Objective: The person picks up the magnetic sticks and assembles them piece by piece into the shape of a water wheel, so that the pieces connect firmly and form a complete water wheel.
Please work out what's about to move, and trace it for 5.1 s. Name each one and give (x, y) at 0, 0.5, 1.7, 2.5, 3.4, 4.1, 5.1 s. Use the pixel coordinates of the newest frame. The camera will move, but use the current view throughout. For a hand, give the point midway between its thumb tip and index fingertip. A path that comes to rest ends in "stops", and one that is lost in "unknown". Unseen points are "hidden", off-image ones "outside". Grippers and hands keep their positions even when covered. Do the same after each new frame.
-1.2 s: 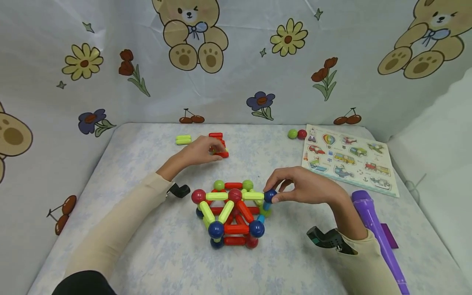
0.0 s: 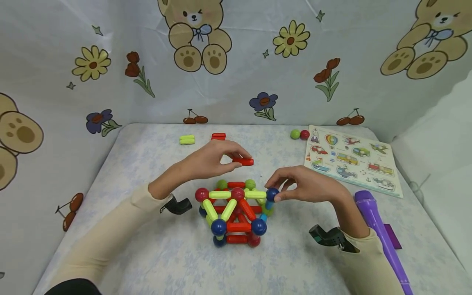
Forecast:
magnetic stick-and-ball wheel structure: (237, 212) (237, 215) (238, 216) (236, 213) (236, 212) (236, 185) (237, 178)
red magnetic stick: (243, 161) (264, 201) (266, 213) (254, 194) stops
left hand: (247, 163) (269, 203) (270, 221) (223, 174) (215, 209) (217, 182) (213, 178)
right hand: (275, 195) (283, 191) (281, 192) (276, 196) (262, 209) (260, 181) (265, 177)

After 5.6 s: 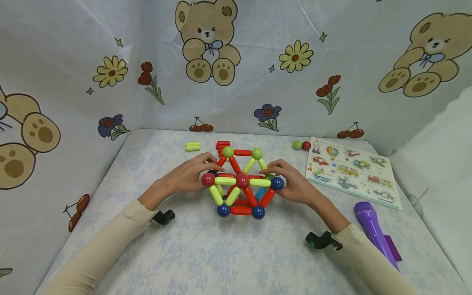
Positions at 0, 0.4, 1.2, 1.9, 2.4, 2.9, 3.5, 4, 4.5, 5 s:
lime green magnetic stick: (192, 148) (192, 148) (192, 148) (192, 148) (193, 148) (195, 152) (208, 180) (218, 200) stops
left hand: (220, 178) (221, 177) (220, 183) (201, 165) (197, 149) (201, 152) (212, 183) (221, 202) (215, 159) (230, 156)
right hand: (269, 182) (267, 182) (269, 188) (284, 183) (279, 174) (279, 174) (275, 177) stops

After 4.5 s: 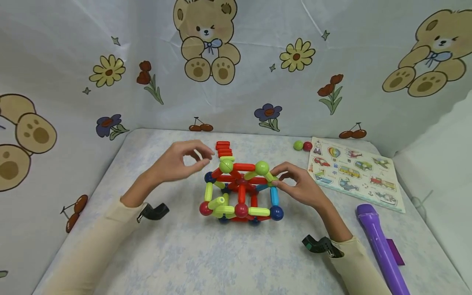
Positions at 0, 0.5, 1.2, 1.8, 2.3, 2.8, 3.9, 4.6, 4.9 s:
lime green magnetic stick: (227, 158) (227, 158) (226, 154) (219, 147) (230, 188) (232, 203) stops
red magnetic ball: (308, 147) (308, 147) (308, 147) (308, 147) (308, 147) (308, 147) (307, 147) (280, 127) (230, 171)
left hand: (214, 160) (230, 157) (228, 157) (221, 150) (237, 194) (239, 209) (231, 206) (210, 195) (196, 176)
right hand: (275, 180) (275, 179) (275, 179) (275, 179) (275, 179) (275, 179) (311, 146) (284, 126) (232, 172)

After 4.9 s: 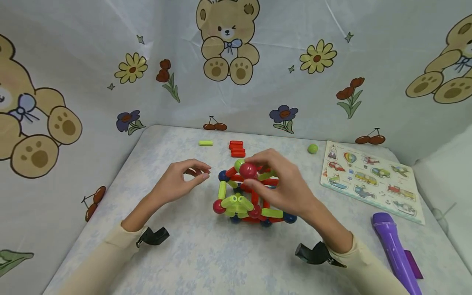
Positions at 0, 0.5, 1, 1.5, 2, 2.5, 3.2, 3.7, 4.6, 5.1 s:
red magnetic ball: (248, 171) (240, 194) stops
lime green magnetic stick: (206, 143) (206, 143) (206, 143) (203, 147) (215, 148) (264, 187) (269, 204) stops
red magnetic stick: (238, 155) (238, 155) (238, 155) (238, 155) (238, 155) (238, 155) (238, 155) (238, 155) (238, 155) (237, 141)
left hand: (212, 174) (211, 161) (213, 144) (208, 148) (219, 149) (268, 191) (276, 209) (253, 153) (243, 158) (243, 144)
right hand: (250, 173) (239, 198) (242, 198) (278, 171) (285, 165) stops

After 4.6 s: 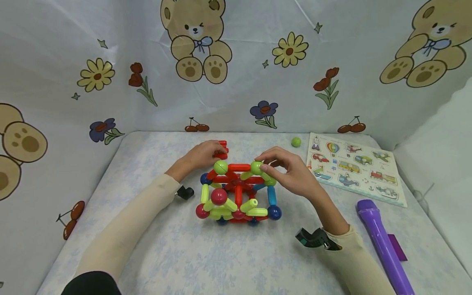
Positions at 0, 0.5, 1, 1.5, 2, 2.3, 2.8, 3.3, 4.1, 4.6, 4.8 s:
red magnetic stick: (221, 156) (215, 141) (247, 175) (270, 207) stops
green magnetic ball: (296, 142) (296, 142) (296, 142) (296, 142) (296, 142) (296, 142) (296, 143) (300, 149) (260, 192) (261, 199) (261, 199)
left hand: (226, 158) (222, 143) (252, 177) (273, 208) (272, 209) (269, 207) (254, 199) (212, 163) (222, 149) stops
right hand: (262, 166) (262, 165) (262, 165) (265, 163) (286, 147) (306, 144) (299, 142) (302, 148) (263, 195) (261, 202) (260, 202)

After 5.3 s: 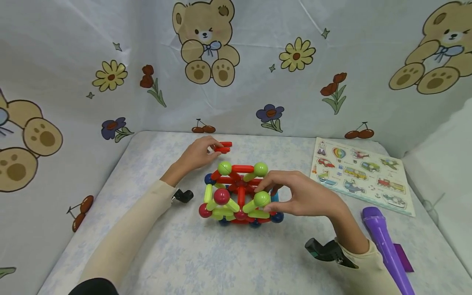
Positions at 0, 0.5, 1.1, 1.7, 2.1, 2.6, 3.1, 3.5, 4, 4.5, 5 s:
red magnetic stick: (222, 149) (223, 165) (241, 196) stops
red magnetic stick: (222, 150) (222, 150) (222, 150) (222, 150) (222, 150) (222, 150) (216, 150) (210, 156) (216, 175) (225, 181) (223, 180)
left hand: (224, 152) (223, 168) (241, 200) (242, 200) (241, 192) (225, 146) (220, 154) (215, 159) (221, 178) (227, 182) (227, 182)

